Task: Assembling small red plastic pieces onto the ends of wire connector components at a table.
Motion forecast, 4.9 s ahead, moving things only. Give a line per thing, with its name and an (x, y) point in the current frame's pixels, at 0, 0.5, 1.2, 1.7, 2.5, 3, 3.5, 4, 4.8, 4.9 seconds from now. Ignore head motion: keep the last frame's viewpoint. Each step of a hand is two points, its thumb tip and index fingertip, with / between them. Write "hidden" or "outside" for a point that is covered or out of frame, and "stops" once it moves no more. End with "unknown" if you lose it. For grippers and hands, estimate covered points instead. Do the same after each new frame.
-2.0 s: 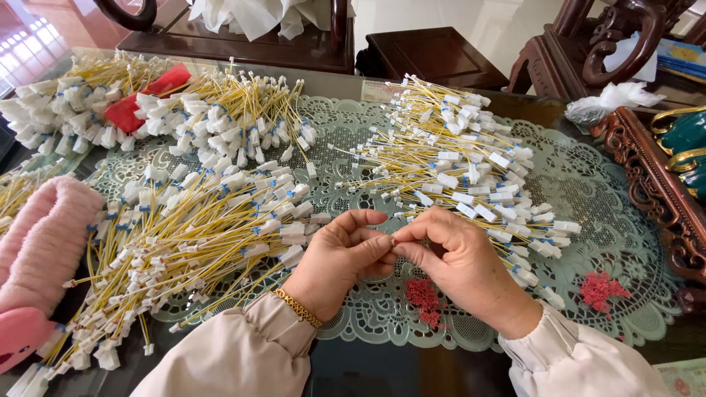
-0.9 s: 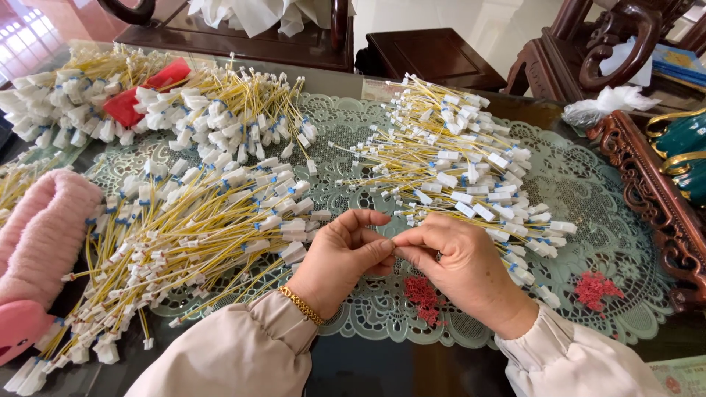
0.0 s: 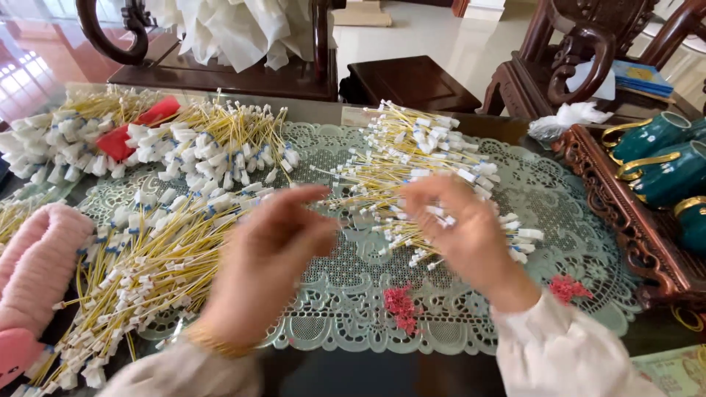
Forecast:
yellow wire with white connectors: (381, 223) (212, 241) hidden hidden hidden hidden hidden hidden hidden hidden
yellow wire with white connectors: hidden hidden (402, 189) (412, 220) (417, 236) (414, 238) (412, 239) (412, 239) (407, 247) (406, 247)
left hand: (330, 232)/(328, 196) (126, 274)/(118, 249) (347, 214)/(346, 185) (352, 217)/(358, 208) (360, 231)/(367, 232) (361, 232)/(367, 232) (364, 235)/(370, 233) (364, 238)/(370, 235) (374, 242)/(379, 242) (374, 241)/(380, 241)
right hand: (405, 211)/(400, 196) (412, 177)/(405, 179) (462, 223)/(466, 206) (468, 227)/(466, 223) (449, 239)/(452, 220) (409, 280)/(404, 276) (408, 282)/(400, 277) (404, 282)/(408, 279) (407, 284)/(416, 284) (408, 283)/(417, 283)

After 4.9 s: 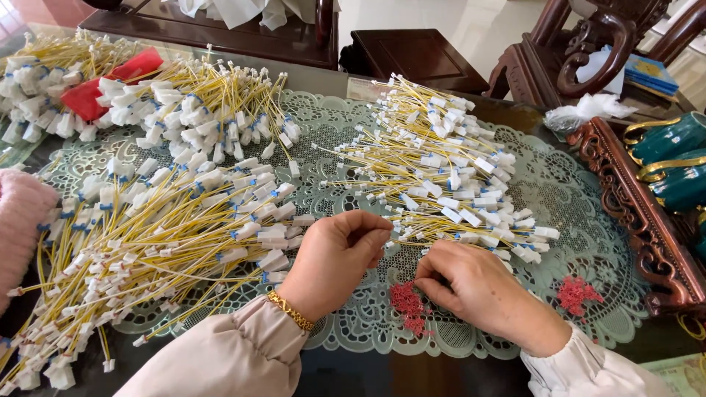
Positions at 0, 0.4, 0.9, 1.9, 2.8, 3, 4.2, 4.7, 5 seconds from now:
yellow wire with white connectors: (421, 244) (421, 247) (416, 247) (396, 235) (398, 237) (400, 237) (398, 236) (399, 238) (402, 247)
small red plastic piece: hidden (430, 278) (424, 254) (391, 235) (395, 234) (396, 234) (389, 236) (391, 237) hidden
left hand: (387, 234)/(392, 234) (386, 236)/(393, 236) (381, 235)/(390, 234) (385, 238)/(383, 221) (383, 231)/(380, 218) (386, 237)/(382, 221) (380, 232)/(379, 212) (383, 236)/(382, 211) (394, 248)/(399, 216)
right hand: (418, 280)/(428, 281) (438, 282)/(441, 284) (430, 258)/(427, 255) (399, 244)/(392, 225) (408, 239)/(397, 213) (408, 237)/(393, 210) (399, 242)/(393, 212) (401, 241)/(395, 241) (404, 249)/(394, 250)

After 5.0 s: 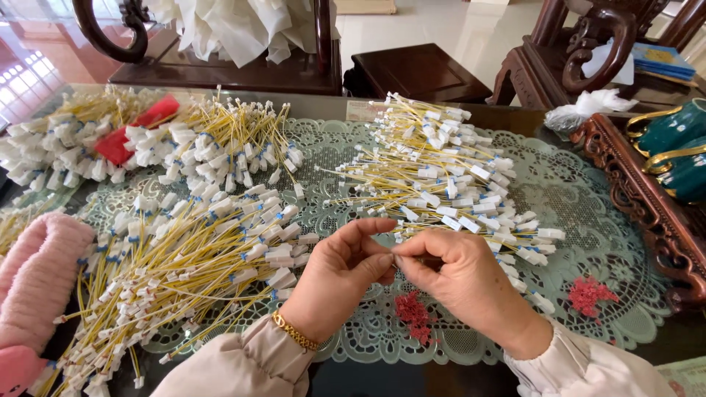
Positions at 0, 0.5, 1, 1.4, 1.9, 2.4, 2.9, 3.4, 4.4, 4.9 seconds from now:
yellow wire with white connectors: (399, 258) (236, 227) hidden hidden hidden hidden hidden hidden hidden hidden
yellow wire with white connectors: hidden hidden hidden (408, 193) (420, 198) (427, 206) (420, 209) (425, 227) (395, 228) (393, 228)
small red plastic piece: hidden hidden hidden hidden hidden hidden hidden hidden (399, 240) (390, 225)
left hand: (392, 260)/(395, 229) (176, 241)/(171, 219) (330, 252)/(334, 227) (365, 220)/(363, 206) (350, 214)/(330, 182) (365, 219)/(374, 212) (365, 218)/(367, 223) (372, 225)/(373, 225) (373, 227)/(380, 226) (379, 233)/(385, 230)
right hand: (400, 260)/(390, 262) (461, 194)/(457, 187) (419, 203)/(425, 192) (461, 206)/(461, 190) (477, 203)/(472, 190) (477, 210)/(470, 198) (462, 214)/(459, 199) (412, 285)/(414, 286) (407, 246)/(400, 247) (398, 233)/(392, 235)

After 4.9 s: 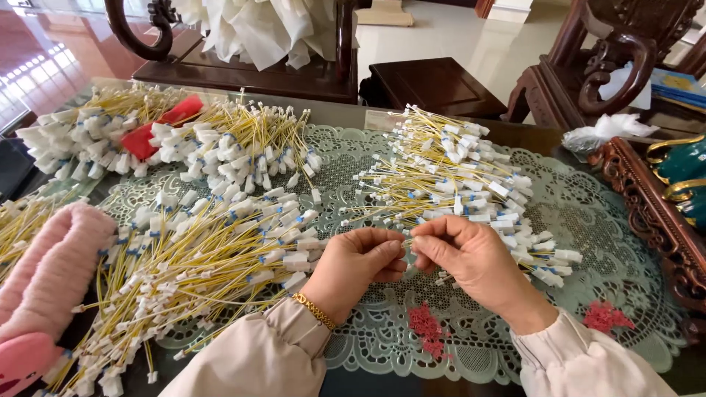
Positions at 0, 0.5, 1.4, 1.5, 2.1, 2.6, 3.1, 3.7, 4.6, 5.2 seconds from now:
yellow wire with white connectors: (413, 240) (417, 247) (407, 249) (412, 252) (419, 259) (415, 253) stops
small red plastic piece: (411, 237) (412, 244) hidden hidden (408, 256) (406, 251) stops
left hand: (398, 244)/(403, 241) (401, 247)/(407, 243) (404, 252)/(402, 236) (404, 254)/(404, 236) (402, 255)/(403, 232) (399, 247)/(394, 230) (401, 252)/(397, 230) (400, 246)/(398, 227) (404, 249)/(401, 229) (403, 249)/(396, 218)
right hand: (419, 246)/(412, 247) (426, 246)/(416, 249) (413, 257)/(399, 234) (415, 257)/(401, 234) (414, 259)/(416, 259) (416, 257)/(417, 258) (414, 259)/(411, 256) stops

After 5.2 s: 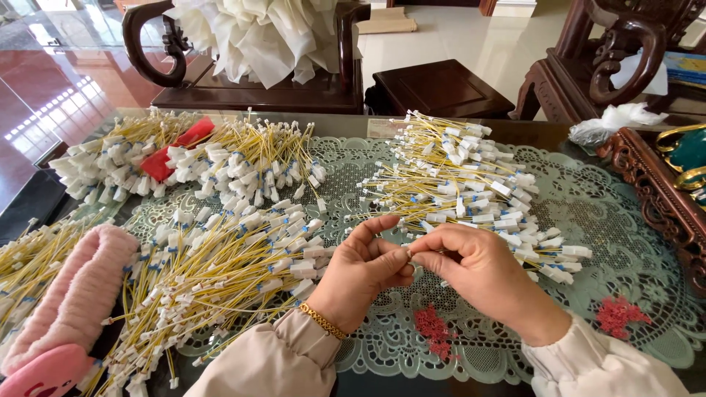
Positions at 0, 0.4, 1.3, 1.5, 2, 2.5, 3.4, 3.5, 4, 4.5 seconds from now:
yellow wire with white connectors: (417, 254) (420, 256) (249, 255) hidden hidden hidden hidden hidden hidden hidden
yellow wire with white connectors: hidden hidden hidden hidden (411, 203) (420, 217) (430, 244) (440, 245) stops
left hand: (403, 254)/(396, 224) (408, 258)/(404, 228) (177, 275)/(181, 261) (289, 262)/(296, 233) (365, 246)/(365, 215) (383, 224)/(397, 224) (395, 242)/(397, 238) stops
right hand: (416, 260)/(410, 254) (420, 258)/(412, 259) (447, 252)/(444, 249) (441, 233)/(436, 235) (422, 204)/(419, 201) (431, 215)/(425, 218) (423, 242)/(422, 240) (425, 257)/(429, 236) (451, 338)/(454, 334) (458, 300)/(453, 298)

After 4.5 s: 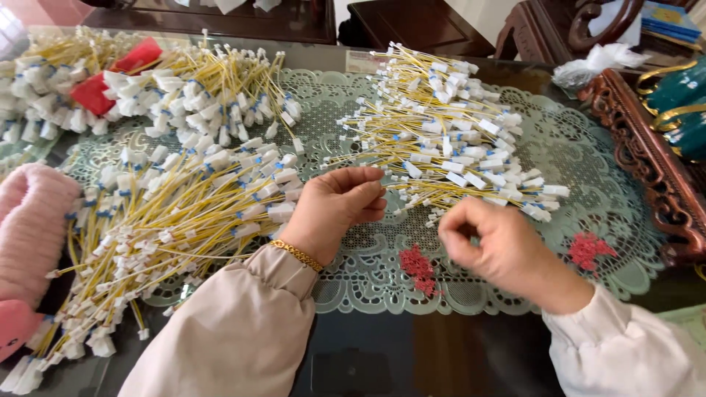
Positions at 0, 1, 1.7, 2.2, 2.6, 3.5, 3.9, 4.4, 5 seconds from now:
yellow wire with white connectors: (432, 185) (408, 173) (381, 150) (390, 157) (389, 159) (407, 165) (407, 178) (434, 189) (437, 189)
small red plastic piece: (440, 232) (401, 195) hidden hidden hidden (399, 189) stops
left hand: (381, 187)/(381, 176) (369, 175)/(366, 160) (333, 143)/(330, 127) (340, 149)/(336, 136) (347, 152)/(344, 139) (366, 174)/(371, 164) (379, 183)/(386, 173) (392, 189)/(397, 185) (397, 195)/(398, 191)
right hand: (446, 239)/(440, 237) (411, 203)/(401, 195) (412, 178)/(401, 176) (405, 186)/(399, 183) (402, 181)/(397, 179) (401, 195)/(402, 196) (411, 186)/(404, 188) (409, 188)/(402, 191) (407, 185)/(399, 170)

